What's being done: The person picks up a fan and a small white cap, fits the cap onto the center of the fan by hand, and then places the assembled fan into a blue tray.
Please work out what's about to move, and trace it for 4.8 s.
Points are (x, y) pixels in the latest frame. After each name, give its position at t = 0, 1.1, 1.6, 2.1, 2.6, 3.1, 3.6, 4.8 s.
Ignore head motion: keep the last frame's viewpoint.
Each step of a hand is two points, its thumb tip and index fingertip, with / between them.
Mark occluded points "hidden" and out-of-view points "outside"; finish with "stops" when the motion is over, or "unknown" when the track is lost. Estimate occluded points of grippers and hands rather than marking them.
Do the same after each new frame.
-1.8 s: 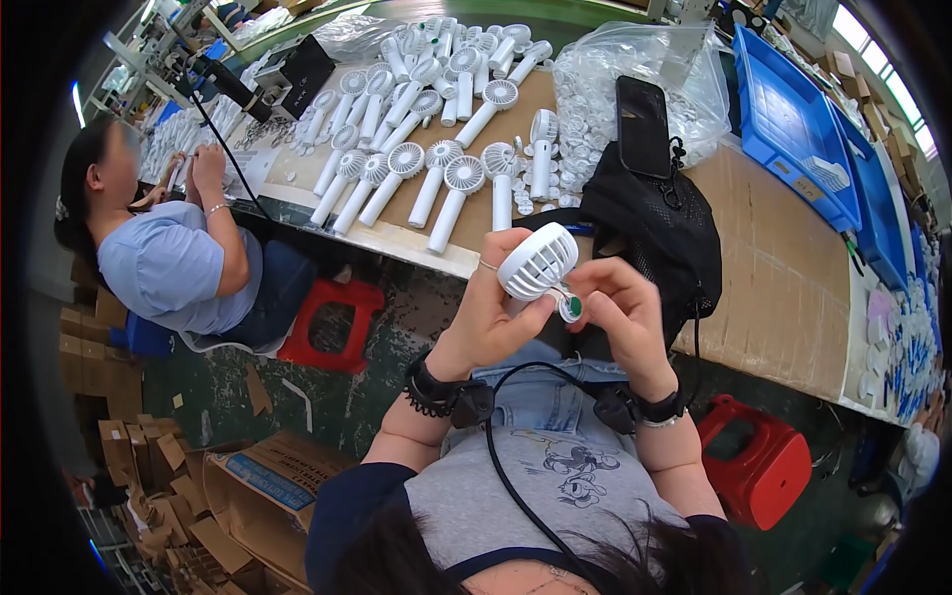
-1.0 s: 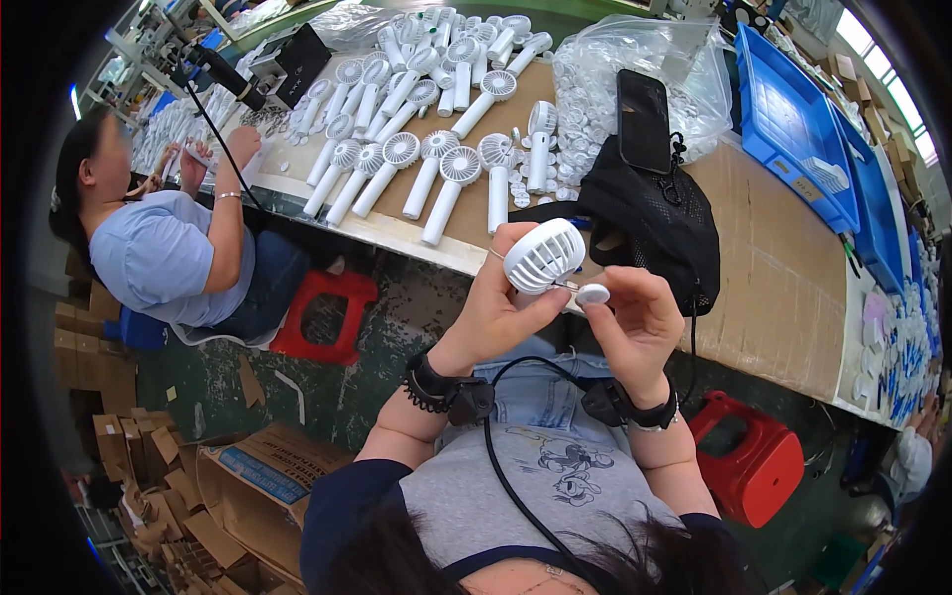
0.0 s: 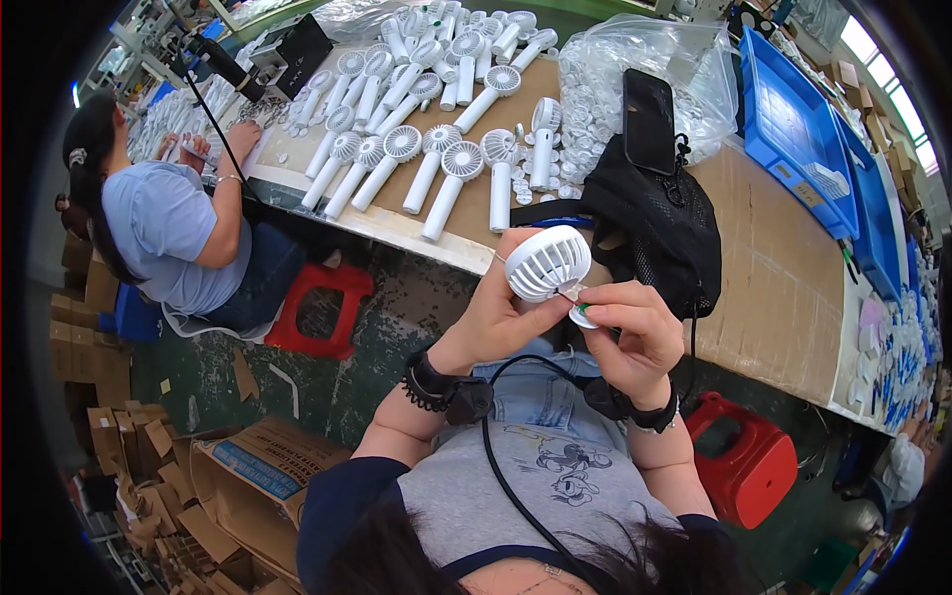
white handheld fan with wired cap: (546, 269) (558, 264) (554, 264) (551, 268) (558, 273) (560, 274) (561, 266) (564, 259)
left hand: (566, 305)/(558, 236) (576, 299)/(570, 240) (558, 304)/(554, 237) (566, 336)/(560, 243) (575, 339)/(570, 249) (570, 327)/(567, 254) (573, 305)/(572, 254) (563, 290)/(571, 247)
right hand: (584, 320)/(592, 309) (585, 321)/(585, 317) (574, 324)/(576, 313) (571, 319)/(572, 309) (576, 320)/(578, 312) (580, 313)/(578, 297) (578, 295)/(593, 282) (572, 284)/(581, 222)

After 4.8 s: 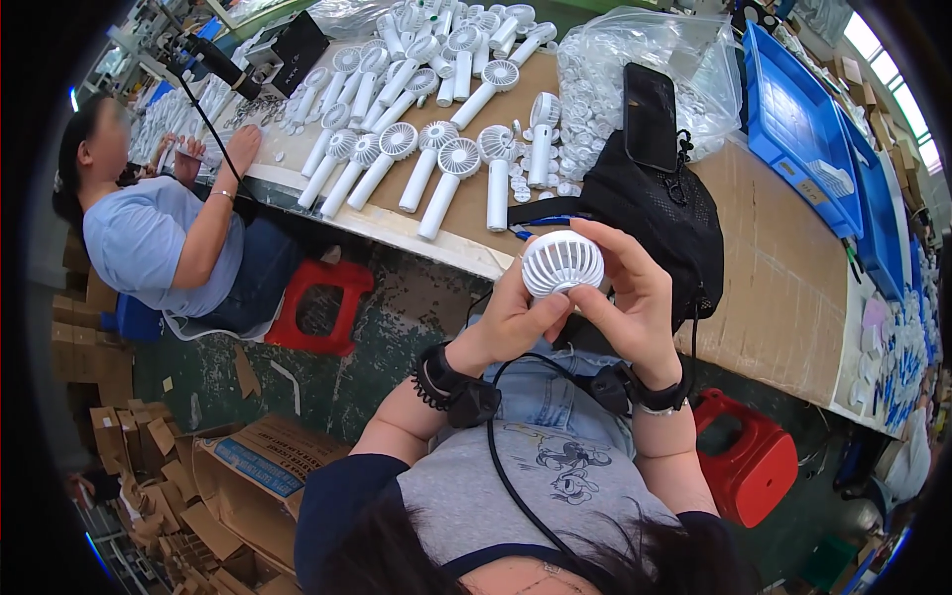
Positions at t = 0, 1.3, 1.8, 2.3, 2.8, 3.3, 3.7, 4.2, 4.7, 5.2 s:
white handheld fan with wired cap: (561, 269) (555, 261) (523, 263) (291, 132) (302, 146) stops
white handheld fan with wired cap: (497, 170) (497, 170) (497, 170) (497, 170) (497, 170) (498, 152) (581, 270) (582, 276) (562, 260) (560, 257)
left hand: (561, 294)/(570, 249) (569, 277)/(560, 240) (538, 279)/(532, 240) (290, 150)/(280, 138) (469, 155)/(464, 118) (507, 198)/(472, 134) (573, 308)/(569, 218) (578, 312)/(583, 247) (571, 297)/(560, 227) (571, 293)/(554, 225)
right hand: (570, 289)/(579, 225) (582, 272)/(583, 230) (546, 274)/(543, 228) (584, 294)/(586, 251) (559, 295)/(552, 267) (582, 309)/(580, 272) (604, 286)/(627, 222) (606, 304)/(639, 254) (590, 332)/(627, 302) (581, 332)/(595, 316)

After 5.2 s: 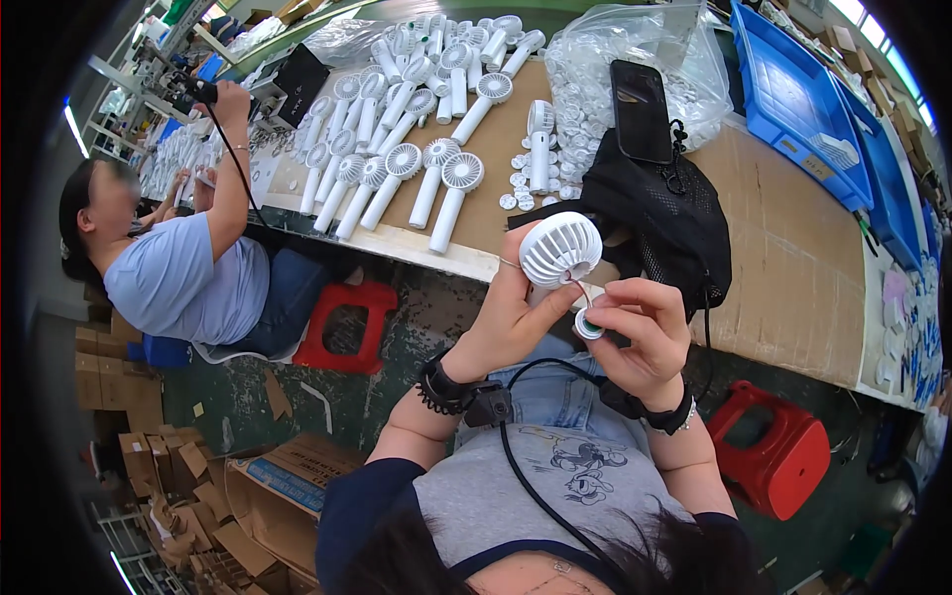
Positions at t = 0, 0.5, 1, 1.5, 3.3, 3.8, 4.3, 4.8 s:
white handheld fan with wired cap: (559, 256) (568, 258) (566, 258) (571, 270) (577, 265) stops
left hand: (573, 290)/(552, 227) (580, 293)/(560, 225) (577, 293)/(561, 226) (576, 306)/(570, 231) (585, 306)/(576, 248) (587, 303)/(581, 255) stops
right hand: (586, 328)/(595, 310) (586, 327)/(593, 323) (587, 323)/(590, 318) (588, 328)/(596, 320) (602, 298)/(602, 278) (600, 297)/(616, 289) (603, 299)/(614, 290) (601, 295)/(614, 281)

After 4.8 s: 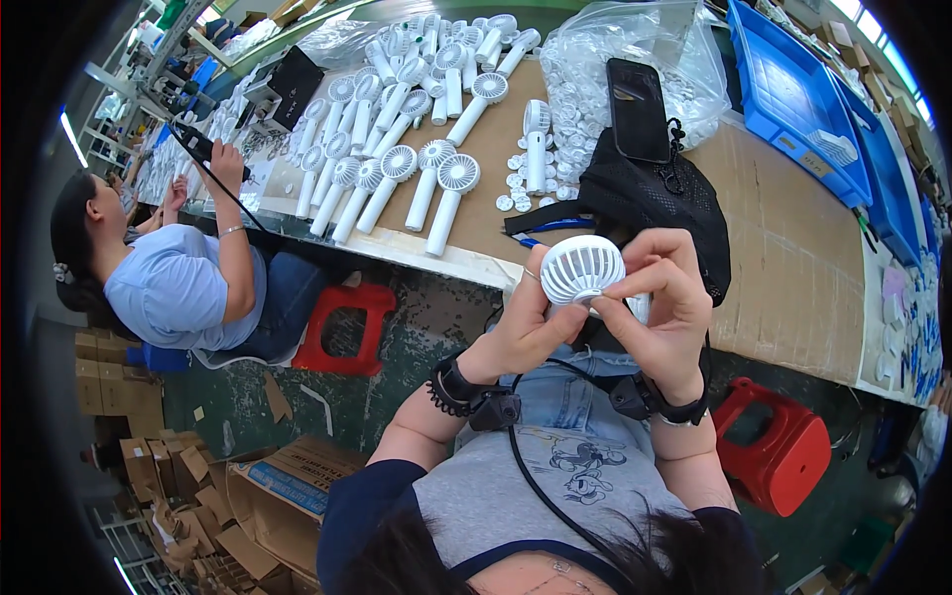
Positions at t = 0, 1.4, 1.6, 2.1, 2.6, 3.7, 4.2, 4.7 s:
white handheld fan with wired cap: (580, 275) (572, 269) (579, 257) (576, 266) (573, 267) (558, 277) (572, 283) (576, 287)
left hand: (580, 305)/(578, 260) (584, 274)/(589, 245) (580, 276)/(586, 248) (576, 287)/(574, 262) (575, 286)/(577, 255) (555, 261)/(578, 255) (566, 276)/(584, 246) (569, 316)/(569, 248)
right hand: (600, 300)/(613, 286) (606, 268)/(596, 229) (600, 271)/(597, 218) (587, 289)/(585, 242) (589, 282)/(587, 228) (603, 271)/(590, 231) (613, 279)/(604, 225) (583, 312)/(574, 251)

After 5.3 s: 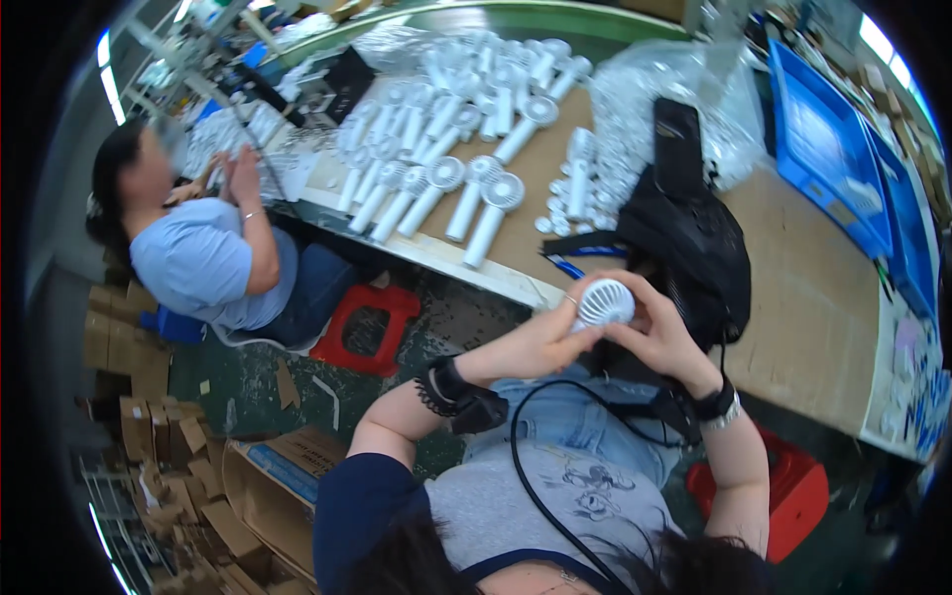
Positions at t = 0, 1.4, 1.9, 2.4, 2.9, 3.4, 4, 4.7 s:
white handheld fan with wired cap: (602, 306) (341, 179) (340, 163) (325, 170) hidden hidden hidden hidden
white handheld fan with wired cap: (579, 170) (579, 170) (579, 170) (583, 143) (556, 157) (593, 231) (615, 275) (611, 284)
left hand: (594, 330)/(591, 270) (364, 185)/(348, 173) (350, 174)/(336, 159) (603, 181)/(586, 128) (562, 163)/(540, 125) (589, 254)/(583, 185) (605, 306)/(593, 226) (612, 321)/(606, 258)
right hand: (607, 334)/(602, 279) (628, 344)/(636, 284) (632, 355)/(630, 310) (626, 358)/(622, 319) (646, 365)/(643, 330) (632, 328)/(646, 284) (611, 345)/(618, 322) (620, 352)/(641, 338)

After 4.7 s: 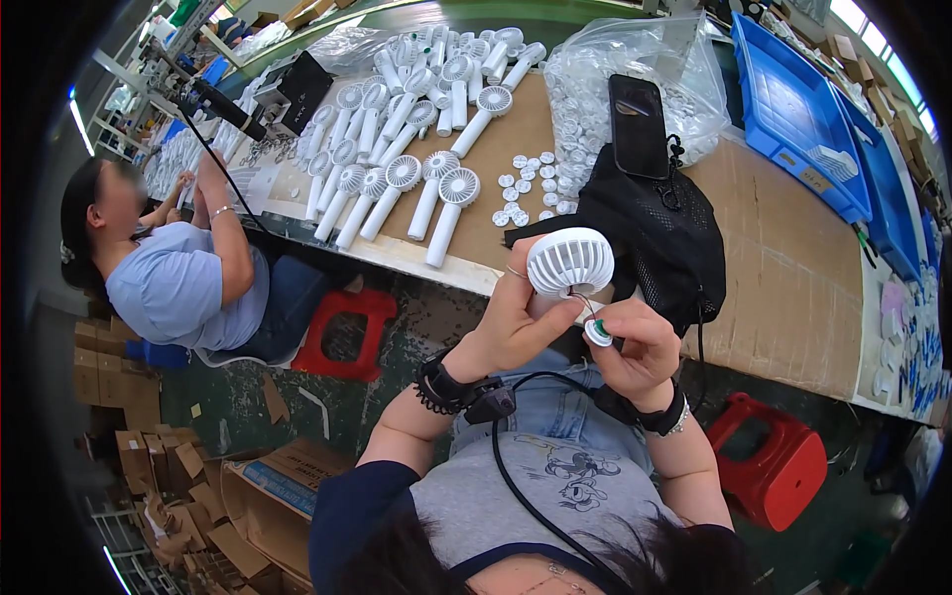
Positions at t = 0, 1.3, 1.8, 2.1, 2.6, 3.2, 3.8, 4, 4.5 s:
white handheld fan with wired cap: (567, 269) (590, 277) (590, 283) (588, 282) (586, 281) (582, 284) (590, 273) (591, 268) (592, 262)
left hand: (574, 307)/(563, 242) (586, 299)/(592, 254) (581, 319)/(594, 264) (582, 314)/(593, 266) (580, 314)/(591, 270) (577, 308)/(588, 266) (589, 316)/(593, 254) (590, 310)/(593, 254) (595, 298)/(601, 255)
right hand: (586, 338)/(605, 322) (589, 341)/(594, 336) (600, 333)/(609, 329) (600, 332)/(609, 332) (592, 332)/(600, 329) (589, 331)/(592, 323) (596, 310)/(608, 295) (598, 304)/(608, 287) (602, 296)/(624, 287)

